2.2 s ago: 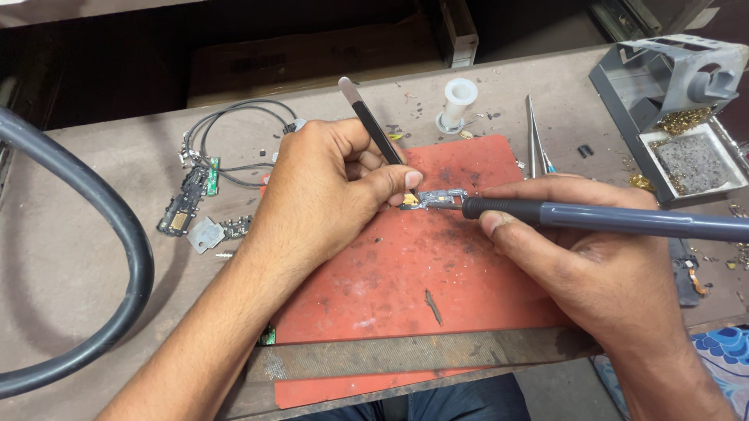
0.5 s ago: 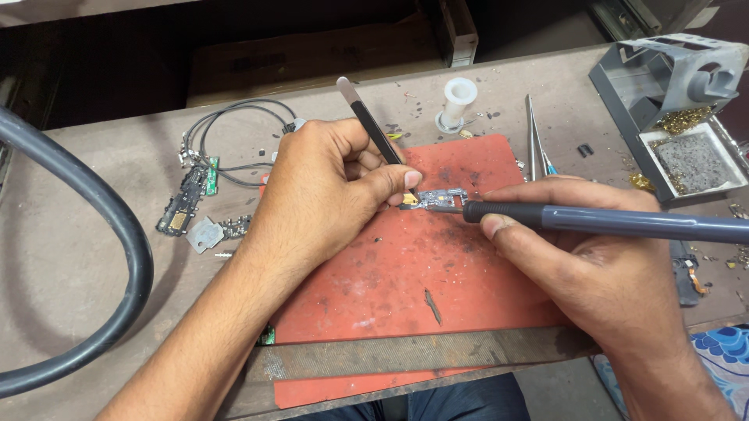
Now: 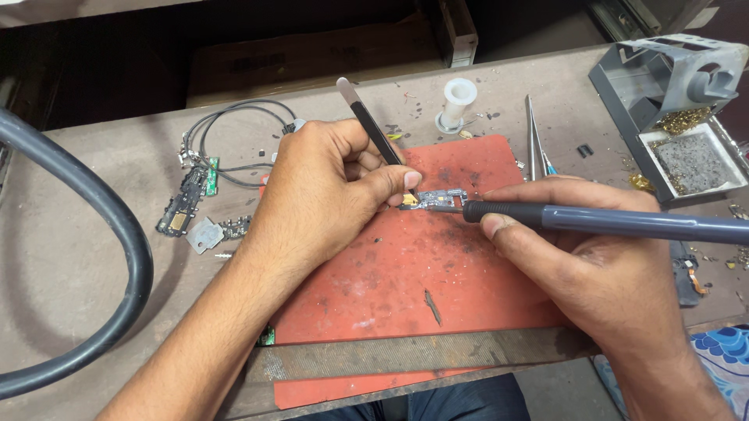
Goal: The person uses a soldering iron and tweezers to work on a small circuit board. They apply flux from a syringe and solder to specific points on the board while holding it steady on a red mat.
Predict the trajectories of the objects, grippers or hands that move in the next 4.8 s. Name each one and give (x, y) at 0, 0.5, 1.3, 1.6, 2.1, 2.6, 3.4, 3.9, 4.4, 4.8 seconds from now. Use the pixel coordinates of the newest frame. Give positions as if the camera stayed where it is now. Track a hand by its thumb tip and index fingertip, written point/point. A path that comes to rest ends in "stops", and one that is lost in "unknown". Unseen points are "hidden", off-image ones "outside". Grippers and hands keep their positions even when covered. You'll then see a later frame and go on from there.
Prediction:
blue soldering iron with black grip: (606, 221) (621, 217) (617, 219) stops

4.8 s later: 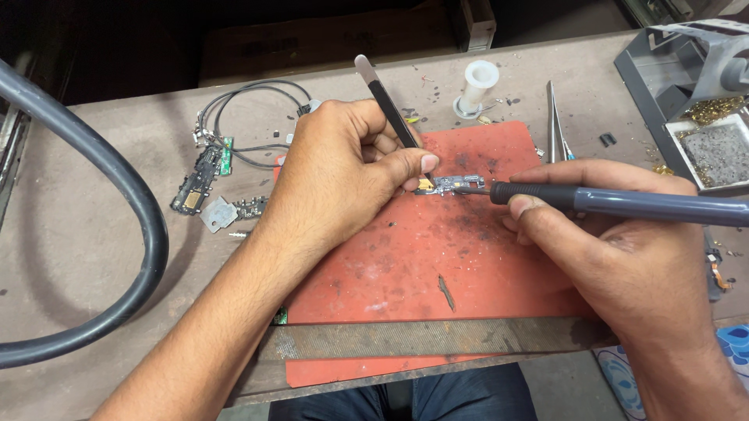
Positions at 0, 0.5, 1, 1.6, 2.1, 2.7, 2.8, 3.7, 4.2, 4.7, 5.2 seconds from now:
black tweezers with silver end: (396, 119) (395, 119) (395, 118) (388, 114) (385, 114) (381, 107) (380, 107) (382, 111) (388, 114) stops
blue soldering iron with black grip: (639, 203) (638, 199) (640, 191) (638, 191) (642, 191) (637, 183) (633, 182) (630, 183) (629, 187) stops
right hand: (522, 202)/(520, 183) (520, 198)/(516, 180) (524, 196)/(515, 181) (516, 193)/(511, 179) (513, 190)/(506, 180) (514, 186)/(508, 176) (513, 185)/(507, 175) (513, 187)/(508, 175) (517, 189)/(510, 178) (519, 194)/(510, 179) (520, 197)/(513, 184)

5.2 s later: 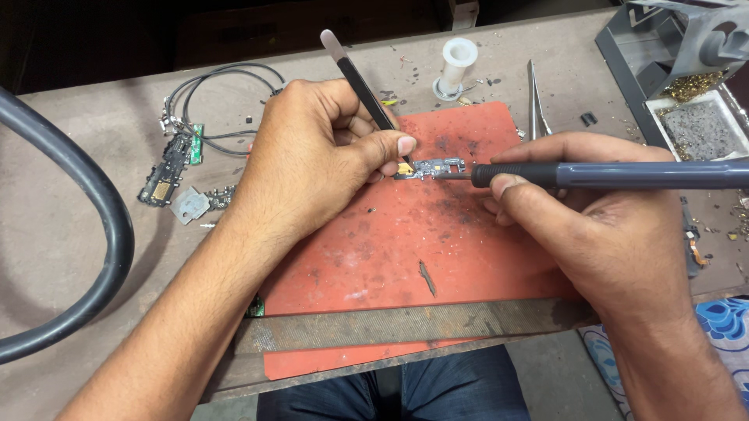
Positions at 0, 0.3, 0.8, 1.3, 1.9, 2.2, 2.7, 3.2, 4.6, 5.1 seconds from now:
black tweezers with silver end: (369, 99) (368, 99) (369, 100) (391, 97) (399, 99) (399, 99) (401, 100) (398, 99) stops
blue soldering iron with black grip: (620, 174) (619, 175) (642, 181) (650, 171) (641, 175) (636, 176) stops
left hand: (408, 139)/(394, 143) (408, 139)/(394, 143) (408, 140)/(393, 146) (428, 140)/(405, 148) (435, 137)/(414, 147) (433, 135)/(417, 140) (434, 138)/(417, 142) (434, 137)/(418, 139) (434, 138)/(413, 147) (434, 139)/(415, 145)
right hand: (508, 182)/(501, 169) (507, 182)/(499, 170) (527, 166)/(522, 150) (529, 166)/(524, 148) (525, 174)/(517, 154) (521, 178)/(515, 155) stops

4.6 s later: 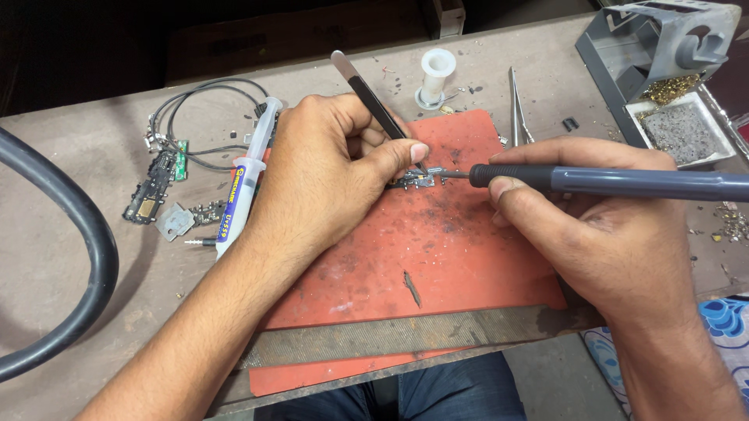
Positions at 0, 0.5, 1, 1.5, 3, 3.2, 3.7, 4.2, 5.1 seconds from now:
blue soldering iron with black grip: (617, 182) (615, 183) (619, 184) (617, 186) (621, 190) (622, 190) (631, 188) stops
right hand: (507, 184)/(502, 163) (506, 186)/(500, 164) (506, 188)/(498, 166) (506, 192)/(498, 171) (509, 198)/(499, 174) (510, 198)/(499, 173) (516, 192)/(505, 169) stops

